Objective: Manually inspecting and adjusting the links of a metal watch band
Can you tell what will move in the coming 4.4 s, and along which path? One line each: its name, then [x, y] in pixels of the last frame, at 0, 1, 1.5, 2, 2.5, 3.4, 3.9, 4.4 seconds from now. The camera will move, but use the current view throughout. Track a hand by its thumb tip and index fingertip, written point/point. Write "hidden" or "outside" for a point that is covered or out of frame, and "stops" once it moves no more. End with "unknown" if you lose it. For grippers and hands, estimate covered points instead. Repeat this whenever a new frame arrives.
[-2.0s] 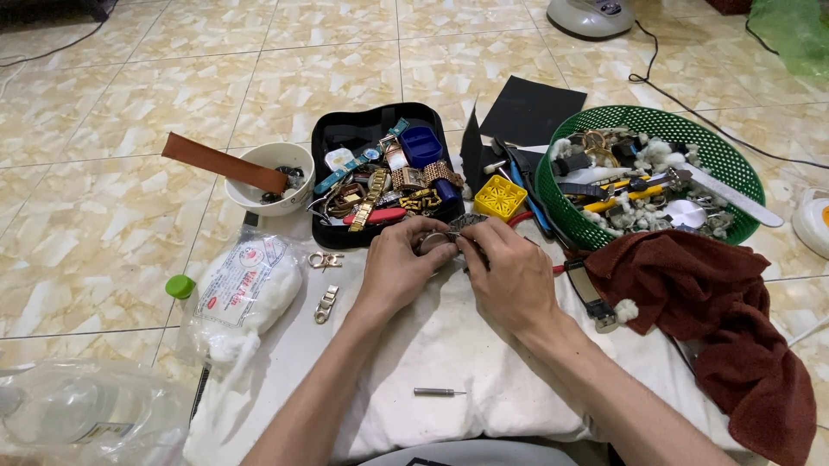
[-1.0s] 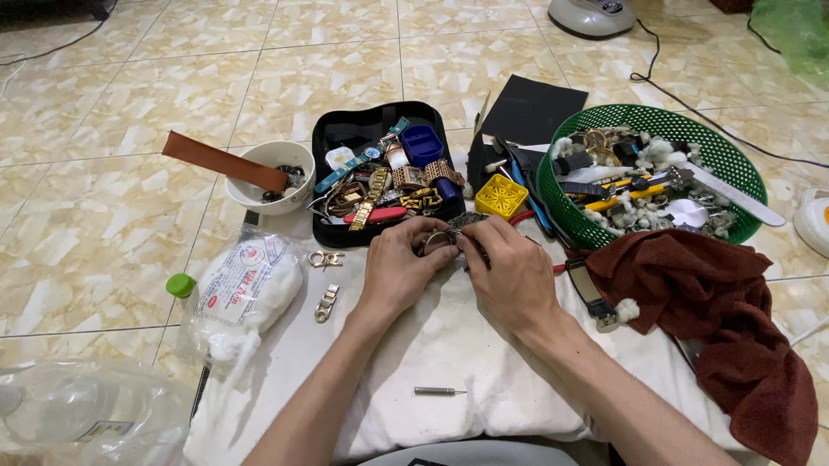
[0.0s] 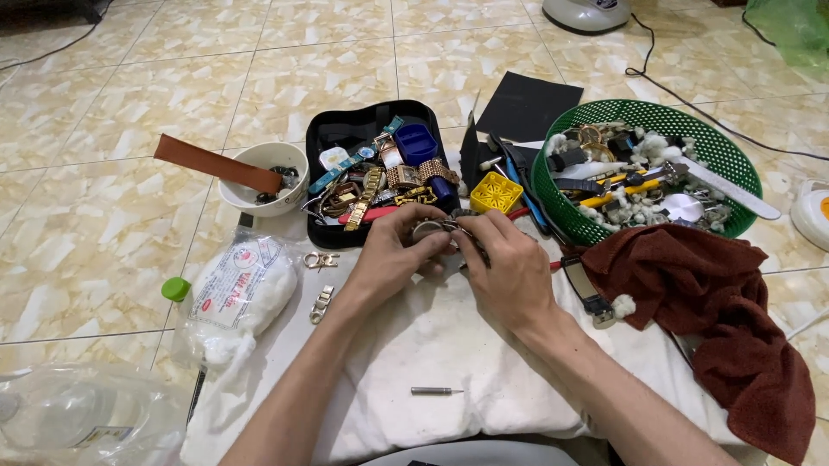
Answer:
right hand: [457, 232]/[458, 225] [456, 237]/[456, 229] [458, 235]/[458, 229] [459, 234]/[459, 230] [458, 235]/[457, 232] [459, 234]/[458, 234] [464, 234]/[458, 235] [466, 238]/[458, 243]

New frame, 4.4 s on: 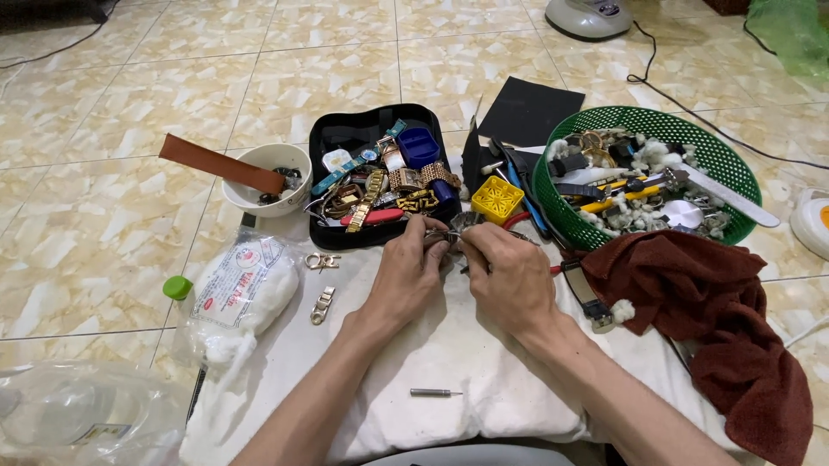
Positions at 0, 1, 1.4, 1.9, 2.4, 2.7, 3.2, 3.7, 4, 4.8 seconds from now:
right hand: [468, 242]/[460, 247] [465, 245]/[463, 257] [466, 244]/[463, 253] [467, 243]/[463, 249] [467, 241]/[464, 242] [468, 243]/[462, 247] [469, 245]/[464, 258] [469, 244]/[468, 262] [472, 246]/[470, 264] [473, 236]/[470, 238]

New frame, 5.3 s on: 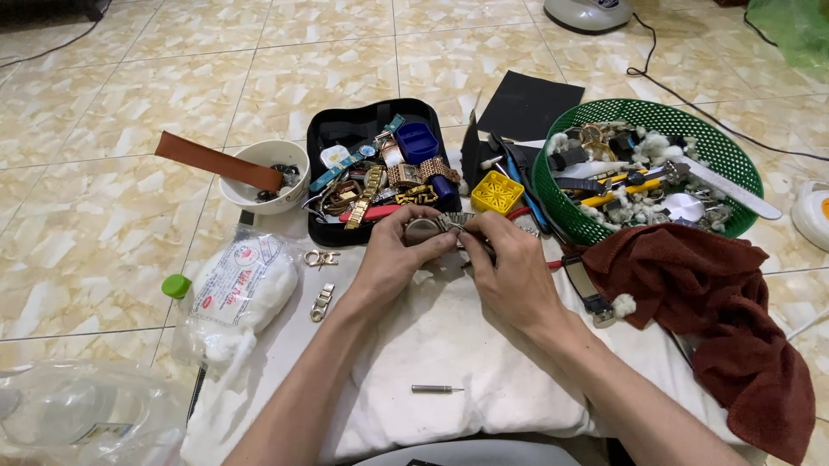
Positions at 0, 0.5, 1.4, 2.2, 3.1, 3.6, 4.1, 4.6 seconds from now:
left hand: [455, 241]/[443, 219] [451, 235]/[434, 214] [437, 234]/[442, 218] [445, 234]/[444, 212] [440, 228]/[442, 209] [440, 228]/[444, 210] [444, 231]/[446, 210] [446, 234]/[448, 214]
right hand: [464, 234]/[462, 233] [464, 237]/[459, 236] [465, 233]/[461, 218] [457, 232]/[465, 238] [456, 226]/[463, 254] [451, 226]/[464, 255] [455, 226]/[466, 255] [458, 229]/[463, 262]

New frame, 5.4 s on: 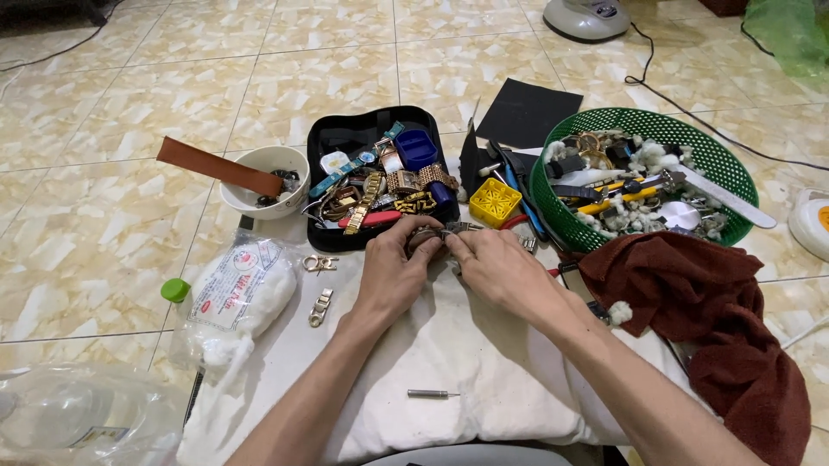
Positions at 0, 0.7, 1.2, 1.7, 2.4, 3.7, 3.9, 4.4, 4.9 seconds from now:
silver metal-band wristwatch: [430, 236] [426, 236] [426, 238] [427, 236] [425, 238] [420, 225] [421, 227] [440, 231] [460, 238]
metal tweezers: hidden hidden hidden hidden hidden [470, 269] [468, 269] [472, 267] [497, 215]
left hand: [435, 241]/[443, 225] [434, 241]/[442, 226] [434, 241]/[441, 227] [435, 241]/[441, 225] [432, 245]/[438, 228] [414, 224]/[412, 206] [422, 225]/[416, 208] [450, 230]/[434, 223] [462, 257]/[450, 239]
right hand: [455, 236]/[459, 275] [449, 241]/[452, 270] [451, 244]/[456, 276] [447, 235]/[451, 272] [449, 249]/[455, 275] [467, 237]/[469, 274] [457, 241]/[455, 260] [439, 251]/[445, 234] [472, 230]/[464, 218]

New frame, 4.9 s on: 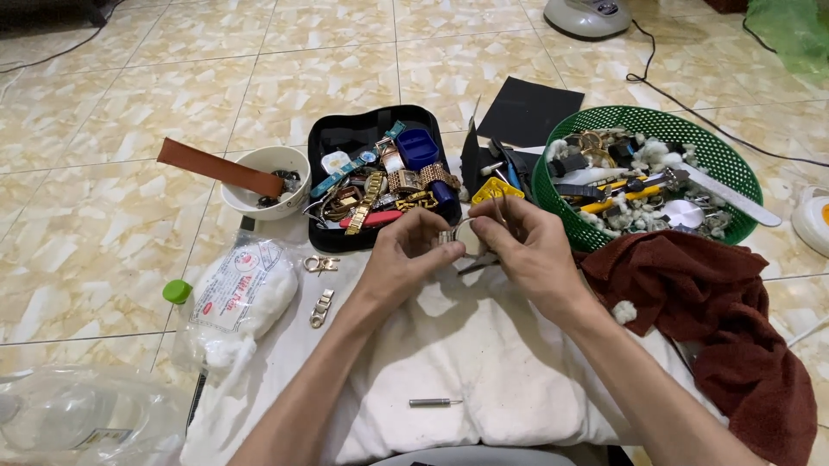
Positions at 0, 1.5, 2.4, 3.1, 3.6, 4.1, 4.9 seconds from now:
metal tweezers: [500, 214] [504, 221] [491, 259] hidden hidden hidden hidden
right hand: [475, 228]/[467, 217] [472, 228]/[477, 221] [465, 247]/[461, 249] [469, 248]/[467, 250] [468, 247]/[465, 249] [464, 250]/[460, 252] [462, 250]/[459, 253]

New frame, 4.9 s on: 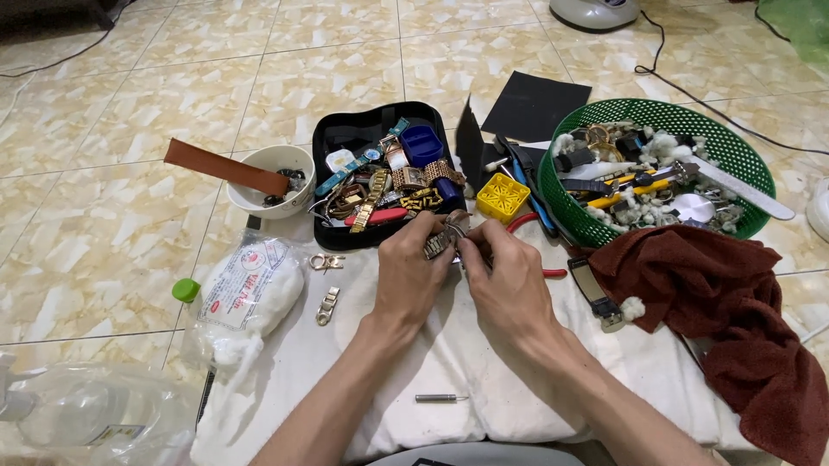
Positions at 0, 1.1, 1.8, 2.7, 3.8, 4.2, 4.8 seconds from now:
left hand: [455, 245]/[450, 227] [454, 245]/[444, 231] [454, 249]/[449, 237] [451, 253]/[452, 240] [445, 238]/[449, 212] [457, 223]/[451, 233] [453, 223]/[444, 231]

